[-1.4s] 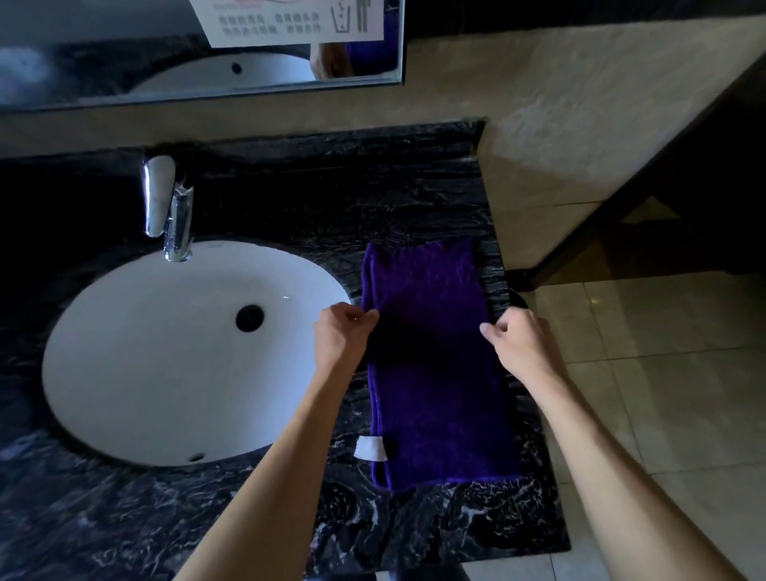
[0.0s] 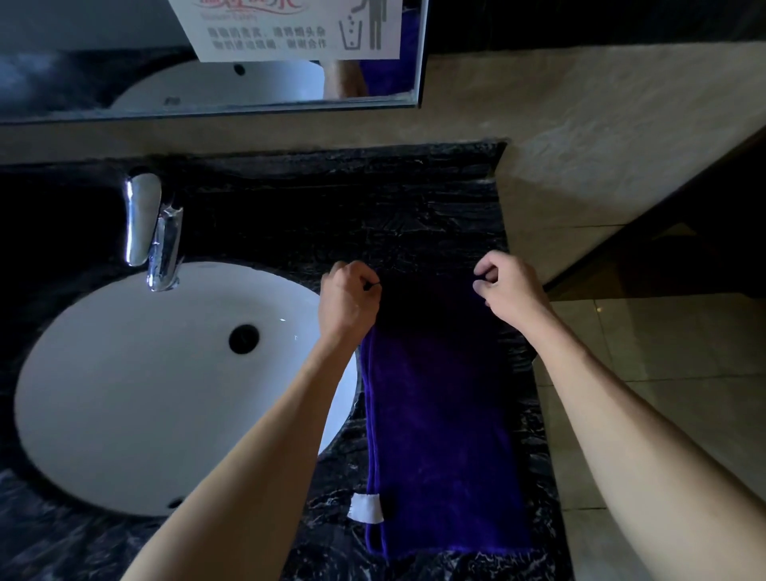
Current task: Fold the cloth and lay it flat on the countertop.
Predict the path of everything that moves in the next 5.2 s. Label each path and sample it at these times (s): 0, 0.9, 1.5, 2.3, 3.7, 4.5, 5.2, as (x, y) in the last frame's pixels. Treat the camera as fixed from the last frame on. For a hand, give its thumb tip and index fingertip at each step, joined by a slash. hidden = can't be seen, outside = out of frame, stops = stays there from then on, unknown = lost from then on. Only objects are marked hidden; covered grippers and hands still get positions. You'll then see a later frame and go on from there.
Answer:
purple cloth: (440, 413) (440, 400) (435, 365) (433, 423) (439, 411) (428, 390) (406, 243)
left hand: (371, 291)/(376, 286) (370, 268)/(366, 264) (350, 242)/(366, 228) (360, 469)/(372, 468) (432, 406)/(411, 355) (417, 393)/(409, 347) (397, 241)/(389, 208)
right hand: (476, 280)/(476, 274) (484, 262)/(485, 264) (501, 238)/(486, 232) (524, 455)/(515, 456) (459, 410)/(472, 364) (439, 392)/(443, 349) (413, 245)/(417, 212)

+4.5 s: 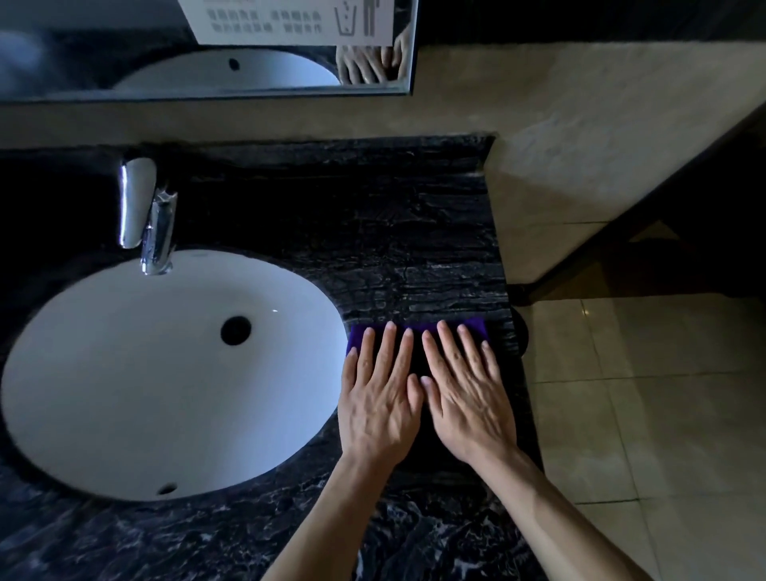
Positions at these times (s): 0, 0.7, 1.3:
purple cloth: (419, 374) (398, 233) (398, 236)
left hand: (408, 377)/(400, 332) (389, 230)/(381, 199) (387, 245)/(373, 217)
right hand: (429, 376)/(434, 334) (405, 235)/(408, 203) (408, 240)/(423, 212)

